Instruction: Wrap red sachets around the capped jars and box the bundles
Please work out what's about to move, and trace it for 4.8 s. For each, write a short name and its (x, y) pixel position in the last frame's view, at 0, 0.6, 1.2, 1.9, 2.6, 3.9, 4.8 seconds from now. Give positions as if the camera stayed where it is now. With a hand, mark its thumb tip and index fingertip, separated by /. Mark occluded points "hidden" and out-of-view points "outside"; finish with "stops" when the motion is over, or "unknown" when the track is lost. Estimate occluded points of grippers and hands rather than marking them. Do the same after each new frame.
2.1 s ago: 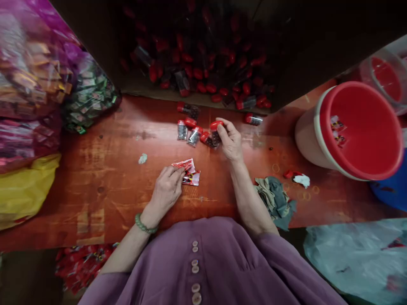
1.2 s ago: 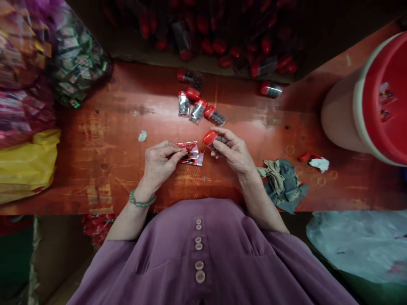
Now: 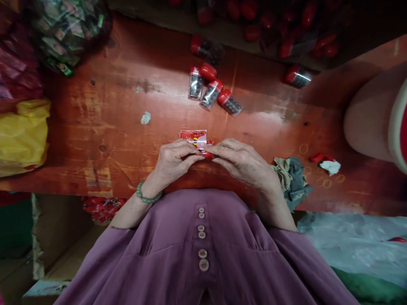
red-capped clear jar: (212, 154) (212, 160) (213, 146) (203, 138) (202, 140) (198, 141) (192, 136)
red printed sachet: (201, 153) (196, 160) (187, 142) (180, 119) (175, 121) (174, 117) (172, 121)
left hand: (205, 157)/(202, 155) (206, 163)/(208, 162) (201, 154)/(199, 147) (199, 129)/(199, 134) (191, 127)/(193, 132) (185, 135)/(194, 133) (185, 133)/(194, 133)
right hand: (214, 159)/(201, 150) (208, 166)/(198, 159) (208, 150)/(203, 140) (192, 144)/(194, 127) (198, 147)/(197, 138) (196, 146)/(197, 143) (187, 140)/(188, 143)

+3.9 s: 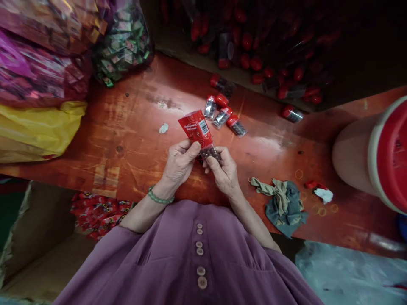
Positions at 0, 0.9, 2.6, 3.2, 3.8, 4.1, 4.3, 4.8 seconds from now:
red-capped clear jar: (236, 125) (236, 125) (236, 125) (236, 125) (233, 124) (238, 136) (233, 158) (229, 166)
left hand: (204, 144)/(208, 145) (202, 144)/(207, 146) (213, 195)/(218, 179) (266, 190)/(258, 185) (206, 160)/(209, 152) (204, 159)/(207, 157) (208, 163)/(207, 161) (207, 161)/(201, 163)
right hand: (208, 157)/(208, 155) (201, 150)/(200, 153) (270, 192)/(272, 181) (274, 187)/(272, 193) (225, 125)/(234, 116) (236, 131)/(232, 126) (240, 148)/(228, 144) (225, 166)/(224, 155)

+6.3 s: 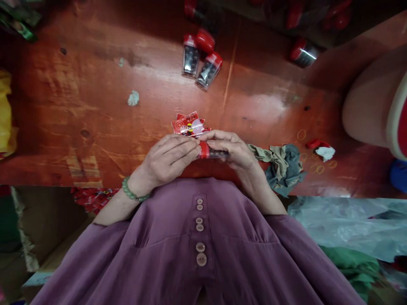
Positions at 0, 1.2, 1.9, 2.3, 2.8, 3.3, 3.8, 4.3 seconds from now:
red-capped clear jar: (213, 152) (193, 142) (194, 138) (192, 134) (192, 129) (186, 125) (187, 131) (197, 126)
red printed sachet: (198, 150) (166, 131) (160, 123) (162, 113) (165, 106) (155, 97) (150, 105) (154, 106)
left hand: (194, 156)/(201, 154) (188, 140)/(189, 142) (181, 129)/(182, 134) (178, 123)/(183, 129) (175, 123)/(185, 128) (172, 116)/(180, 120) (168, 118)/(172, 124) (159, 109)/(172, 115)
right hand: (206, 143)/(199, 141) (193, 141)/(185, 134) (186, 145)/(182, 127) (186, 139)/(182, 120) (195, 122)/(188, 119) (187, 123)/(182, 113) (183, 135)/(178, 117) (196, 130)/(192, 116)

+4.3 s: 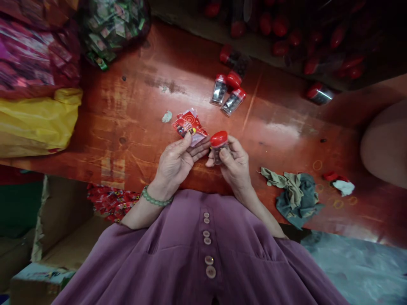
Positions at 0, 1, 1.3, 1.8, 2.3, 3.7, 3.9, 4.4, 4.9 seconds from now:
red-capped clear jar: (220, 147) (212, 160) (221, 167) (226, 155) (230, 150) (226, 148) (231, 144) (230, 148) (226, 153)
red printed sachet: (191, 129) (196, 129) (195, 132) (198, 133) (202, 137) (209, 142) (206, 150) (206, 153) (205, 153)
left hand: (191, 130)/(200, 136) (199, 132)/(206, 139) (195, 131)/(205, 136) (200, 135)/(211, 142) (194, 162)/(177, 134) (201, 154)/(207, 155) (202, 154)/(202, 158) stops
right hand: (220, 151)/(216, 138) (198, 152)/(197, 150) (199, 157)/(200, 157) (203, 152)/(205, 149) (210, 147)/(212, 153) (205, 151)/(211, 157) (211, 154)/(215, 147) (231, 143)/(228, 130) (225, 145)/(226, 140)

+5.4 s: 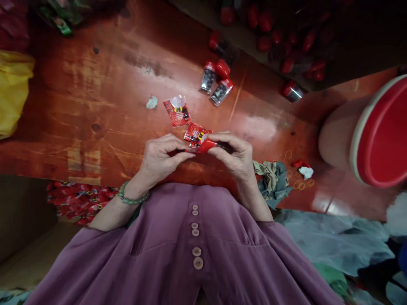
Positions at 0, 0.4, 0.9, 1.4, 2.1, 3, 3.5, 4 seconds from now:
red-capped clear jar: (215, 147) (214, 158) (214, 163) (214, 164) (212, 167) (213, 153) (208, 158) (204, 157)
red printed sachet: (196, 148) (197, 163) (200, 166) (203, 168) (196, 169) (194, 141) (187, 142) (185, 148)
left hand: (196, 153)/(193, 152) (202, 163)/(199, 162) (209, 171)/(207, 170) (212, 164)/(207, 171) (211, 176)/(203, 177) (208, 154)/(199, 154) (202, 157)/(192, 150) (199, 160)/(193, 156)
right hand: (207, 150)/(206, 139) (208, 166)/(200, 158) (207, 176)/(203, 166) (205, 179)/(205, 163) (210, 178)/(206, 166) (212, 159)/(209, 146) (203, 166)/(202, 148) (195, 166)/(192, 146)

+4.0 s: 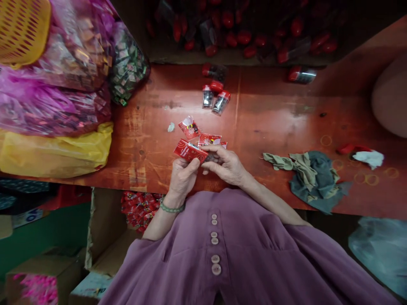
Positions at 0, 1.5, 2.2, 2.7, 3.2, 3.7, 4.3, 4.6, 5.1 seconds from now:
red-capped clear jar: (221, 103) (221, 103) (221, 103) (221, 103) (221, 103) (221, 103) (229, 109) (223, 125) (218, 132)
red printed sachet: (189, 127) (186, 128) (191, 139) (204, 145) (210, 151) (209, 154) (209, 154) (209, 154) hidden
red printed sachet: (210, 140) (210, 140) (210, 140) (210, 140) (208, 139) (206, 137) (197, 134) (200, 135) (202, 147)
right hand: (202, 165)/(198, 150) (189, 136)/(190, 133) (200, 146)/(199, 133) (212, 142)/(211, 147) (214, 144)/(216, 147) (227, 127)/(225, 127) (219, 109)/(223, 103) (207, 130)/(214, 121) (202, 144)/(213, 135)

